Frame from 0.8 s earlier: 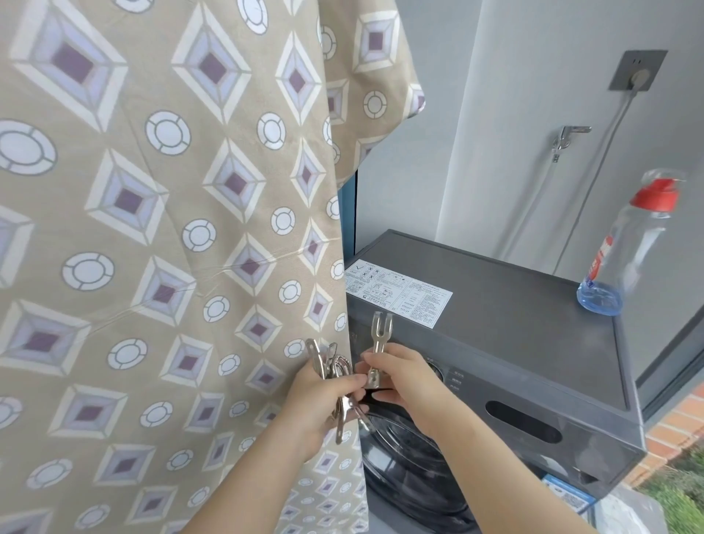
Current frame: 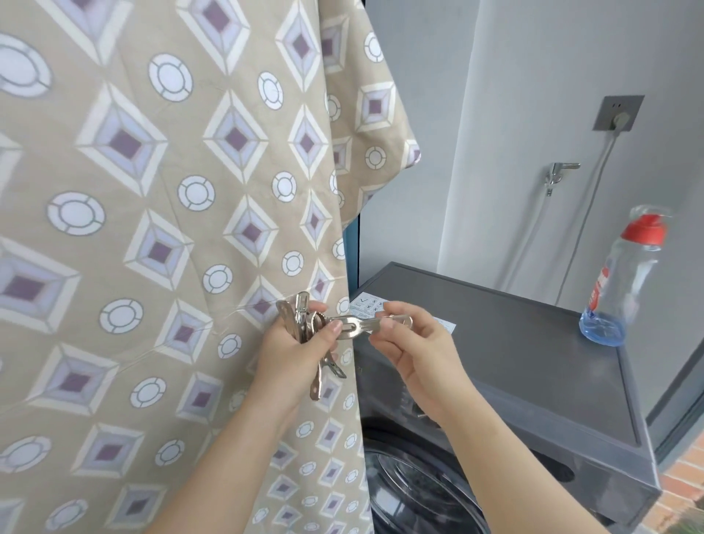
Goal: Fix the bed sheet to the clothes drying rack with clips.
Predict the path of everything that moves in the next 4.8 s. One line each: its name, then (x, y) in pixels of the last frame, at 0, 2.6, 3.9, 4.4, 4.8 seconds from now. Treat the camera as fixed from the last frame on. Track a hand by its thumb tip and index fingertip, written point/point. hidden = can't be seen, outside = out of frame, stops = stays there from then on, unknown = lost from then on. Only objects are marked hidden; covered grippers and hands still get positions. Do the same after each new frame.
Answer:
beige patterned bed sheet: (181, 264) outside outside outside outside
metal clip: (368, 325) hidden outside outside outside
bunch of metal clips: (309, 336) outside outside outside outside
left hand: (336, 322)/(327, 310) outside outside outside outside
right hand: (375, 325)/(379, 308) outside outside outside outside

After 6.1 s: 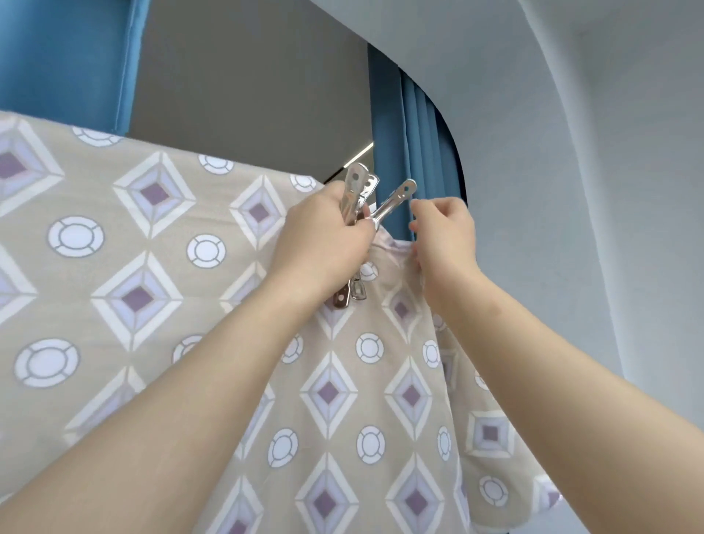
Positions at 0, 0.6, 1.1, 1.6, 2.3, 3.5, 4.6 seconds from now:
beige patterned bed sheet: (275, 369) (158, 470) (158, 470) (158, 470) (158, 470) hidden hidden
metal clip: hidden (304, 416) outside hidden hidden hidden hidden
bunch of metal clips: (352, 226) (252, 368) outside hidden hidden hidden hidden
left hand: (368, 218)/(367, 220) (289, 345)/(303, 357) outside unknown
right hand: (412, 203)/(414, 212) (300, 434)/(310, 399) outside unknown

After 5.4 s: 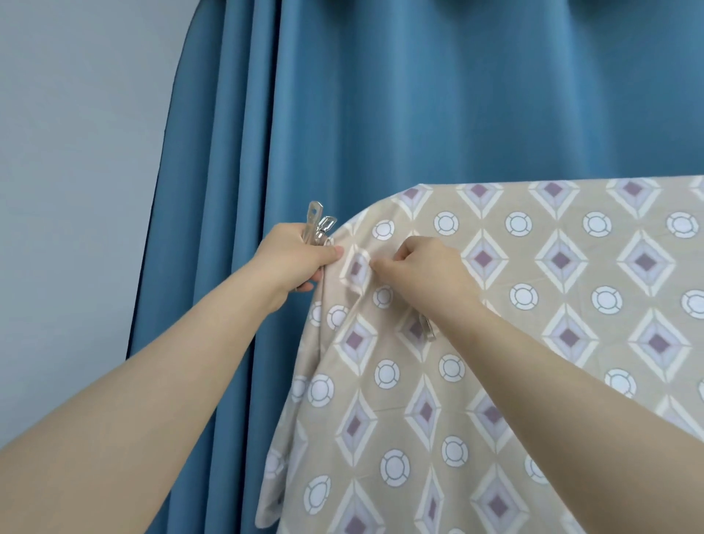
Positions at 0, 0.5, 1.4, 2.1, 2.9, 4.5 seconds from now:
beige patterned bed sheet: (473, 380) (480, 391) (493, 403) (489, 396) (469, 389) (490, 338)
metal clip: (425, 325) (411, 279) hidden hidden hidden hidden
bunch of metal clips: (317, 228) (308, 231) (310, 245) (301, 264) (308, 289) (343, 216)
left hand: (340, 250)/(329, 252) (335, 251)/(322, 254) (339, 260)/(325, 266) (321, 278)/(316, 282) (334, 296)/(321, 282) (366, 217)/(372, 226)
right hand: (380, 258)/(394, 270) (388, 270)/(429, 266) (417, 272)/(424, 286) (408, 268)/(416, 285) (397, 277)/(396, 284) (420, 174)/(410, 175)

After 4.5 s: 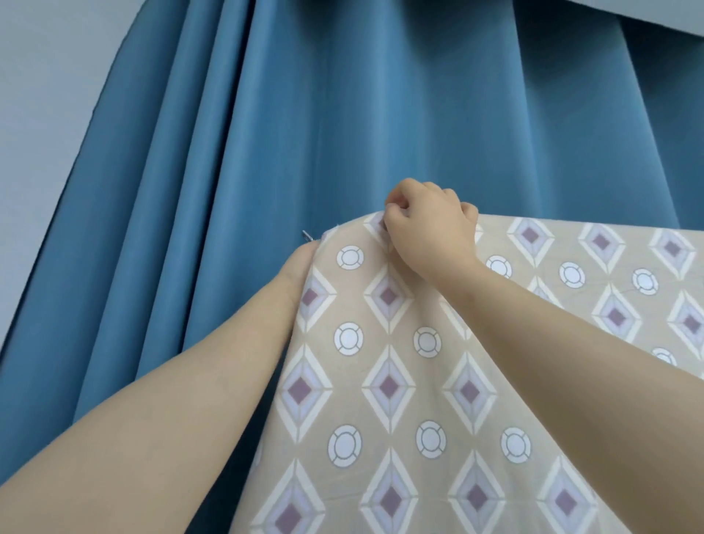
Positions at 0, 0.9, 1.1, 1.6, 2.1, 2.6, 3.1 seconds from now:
beige patterned bed sheet: (473, 391) (462, 371) (462, 371) (462, 371) (460, 381) (464, 383) (475, 389)
bunch of metal clips: (309, 237) (315, 157) (312, 148) (302, 187) (291, 232) (299, 234) (345, 241)
left hand: (334, 241)/(342, 252) (318, 95)/(346, 99) (319, 92)/(341, 119) (290, 145)/(287, 167) (278, 187)/(273, 200) (277, 202)/(273, 210) (324, 213)/(323, 221)
right hand: (401, 201)/(388, 201) (324, 168)/(333, 176) (317, 166)/(324, 160) (328, 173)/(334, 174) (358, 210)/(363, 216) (357, 213)/(362, 219) (389, 206)/(370, 213)

